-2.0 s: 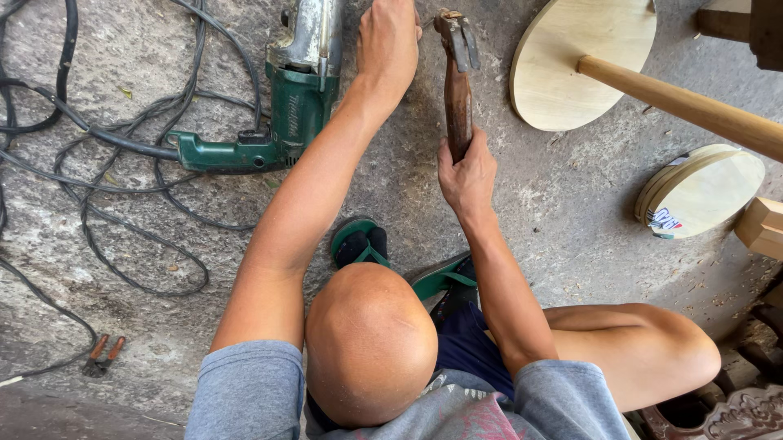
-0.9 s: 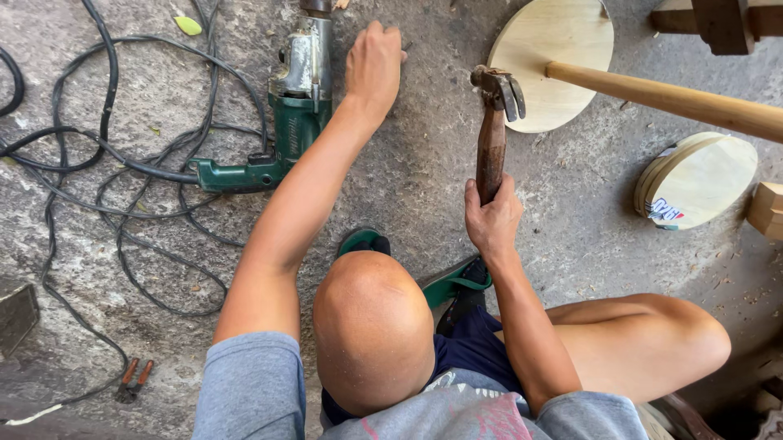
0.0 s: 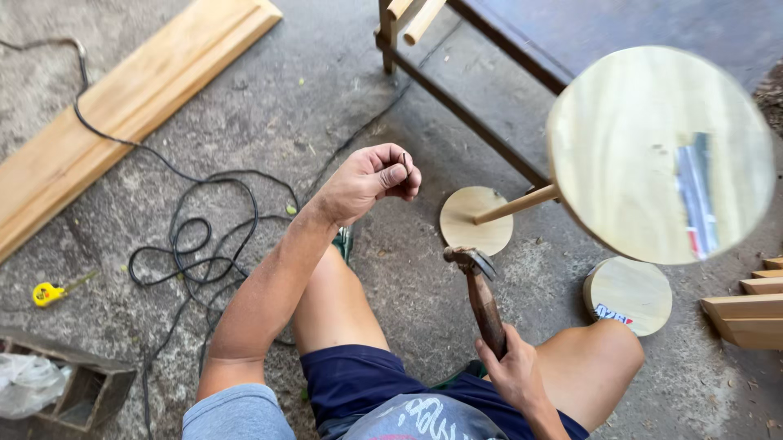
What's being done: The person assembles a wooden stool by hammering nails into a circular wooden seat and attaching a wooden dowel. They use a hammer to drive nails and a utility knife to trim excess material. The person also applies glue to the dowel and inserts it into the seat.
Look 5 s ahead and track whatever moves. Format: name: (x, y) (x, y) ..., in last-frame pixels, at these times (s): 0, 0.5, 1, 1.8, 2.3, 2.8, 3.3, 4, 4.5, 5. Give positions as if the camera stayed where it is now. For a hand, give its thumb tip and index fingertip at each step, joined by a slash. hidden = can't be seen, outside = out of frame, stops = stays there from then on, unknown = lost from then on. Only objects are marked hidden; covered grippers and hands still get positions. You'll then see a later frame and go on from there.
claw hammer with wooden handle: (482, 297) (707, 406) outside outside (774, 217) outside outside (753, 210) outside outside
small metal nail: (405, 163) (667, 127) (648, 138) (655, 138) (651, 139) (674, 141) stops
left hand: (404, 167)/(409, 168) (663, 126)/(671, 110) (650, 129)/(653, 115) (656, 129)/(658, 120) (650, 133)/(656, 123) (675, 154)/(678, 107) (596, 198)/(632, 181) (586, 198)/(622, 181) (590, 201)/(626, 185) (588, 201)/(626, 186)
right hand: (478, 341)/(491, 334) outside/(664, 432) (755, 396)/(768, 387) (754, 342)/outside (747, 324)/outside outside outside (756, 325)/outside outside/(780, 310) outside

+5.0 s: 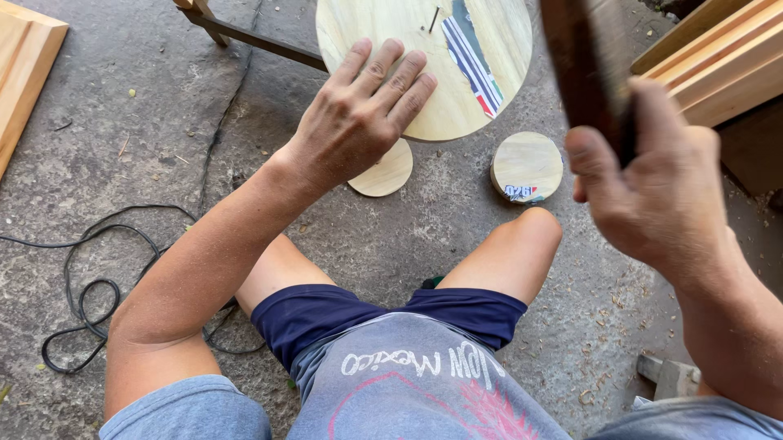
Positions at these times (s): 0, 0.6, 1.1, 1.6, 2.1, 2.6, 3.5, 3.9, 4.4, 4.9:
claw hammer with wooden handle: (587, 61) (626, 69) (529, 75) (595, 78) (528, 89) (595, 165) (588, 171) (593, 178) (660, 173) (482, 92)
wooden stool of two discs and a dowel: (418, 127) (418, 127) (418, 127) (418, 127) (418, 127) (404, 104) (388, 87) (377, 101) (369, 141) (373, 109)
left hand: (408, 104)/(429, 77) (405, 104)/(428, 78) (403, 102)/(419, 77) (403, 100)/(421, 76) (404, 104)/(425, 76) (410, 100)/(411, 79) (402, 5)/(393, 42) (391, 24)/(378, 51) (380, 112)/(377, 118) (386, 113)/(387, 116)
right hand: (563, 140)/(596, 122) (583, 126)/(612, 108) (553, 155)/(588, 122) (561, 137)/(599, 105) (546, 165)/(571, 135) (580, 213)/(569, 210) (574, 212)/(565, 216) (576, 217)/(567, 223) (629, 232)/(625, 226) (512, 185)/(523, 138)

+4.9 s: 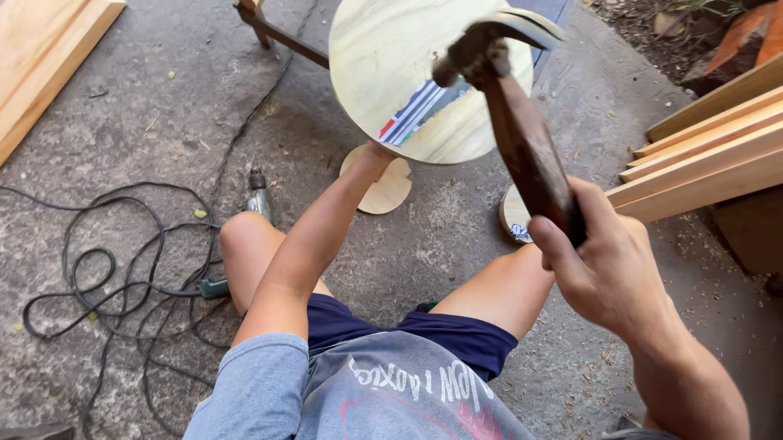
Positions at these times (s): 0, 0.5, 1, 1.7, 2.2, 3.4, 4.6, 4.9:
claw hammer with wooden handle: (520, 132) (552, 103) (560, 102) (730, 204) (747, 210) (624, 184) (612, 128) (585, 131)
wooden stool of two discs and a dowel: (401, 128) (405, 140) (402, 134) (395, 124) (386, 130) (406, 140) (420, 146) (417, 146)
left hand: (412, 135)/(412, 137) (418, 128)/(422, 128) (417, 130)/(420, 125) (436, 16)/(434, 47) (421, 55)/(391, 67) (416, 155)/(408, 137) (403, 115)/(426, 106) (403, 114)/(425, 108)
right hand: (536, 224)/(552, 181) (544, 184)/(572, 158) (539, 166)/(573, 149) (731, 224)/(689, 244) (735, 252)/(690, 253) (600, 274)/(619, 249) (580, 174)/(606, 173) (571, 187)/(590, 170)

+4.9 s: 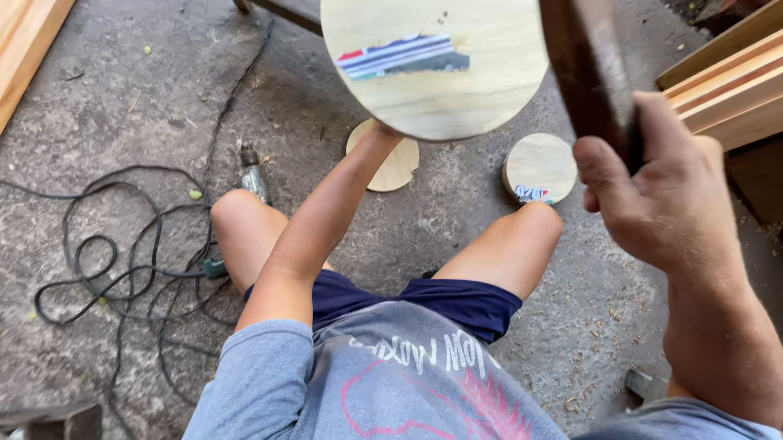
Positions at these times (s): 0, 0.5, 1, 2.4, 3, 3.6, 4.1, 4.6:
claw hammer with wooden handle: (587, 67) (622, 67) outside (609, 314) (457, 334) outside outside outside
wooden stool of two discs and a dowel: (410, 110) (406, 78) (400, 78) (407, 115) stops
crumpled clear plastic bag: outside outside outside outside outside outside (36, 430) outside
left hand: (392, 75)/(415, 68) (435, 72)/(424, 38) outside (362, 185)/(332, 172) outside outside (66, 437)/(69, 429) outside
right hand: (572, 132)/(593, 113) (629, 150)/(631, 147) outside/(748, 170) (541, 218)/(566, 227) (404, 348)/(441, 332) outside outside outside

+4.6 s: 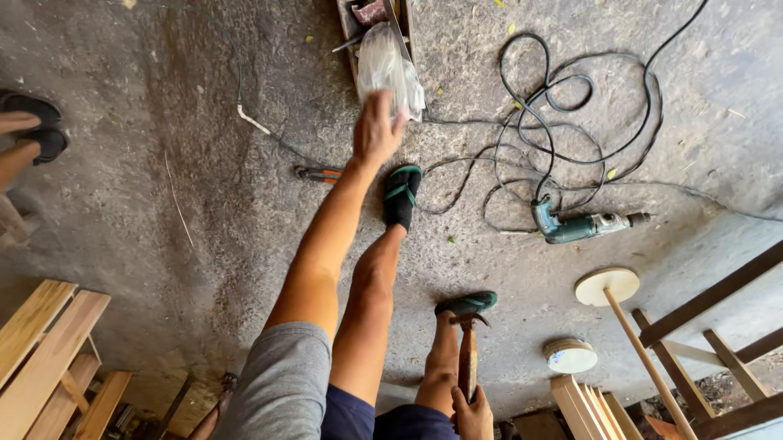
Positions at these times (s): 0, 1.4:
claw hammer with wooden handle: (469, 354) outside
crumpled clear plastic bag: (388, 71) outside
left hand: (398, 110)/(388, 93) outside
right hand: (452, 388)/(459, 396) outside

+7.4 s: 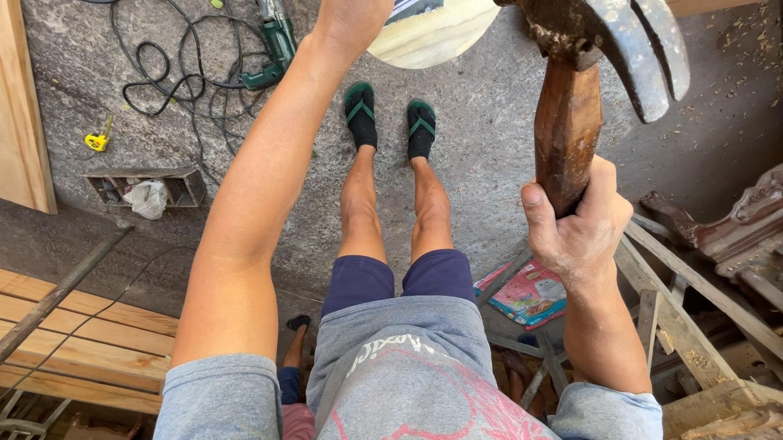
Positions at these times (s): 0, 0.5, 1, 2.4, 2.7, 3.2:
claw hammer with wooden handle: (569, 110) (568, 99) (491, 62) outside stops
wooden stool of two discs and a dowel: (434, 31) (434, 31) (434, 31) outside (373, 49) (255, 130)
right hand: (525, 181)/(566, 164) (530, 170)/(574, 148) (510, 156)/(554, 114) (538, 53)/(570, 16) outside outside

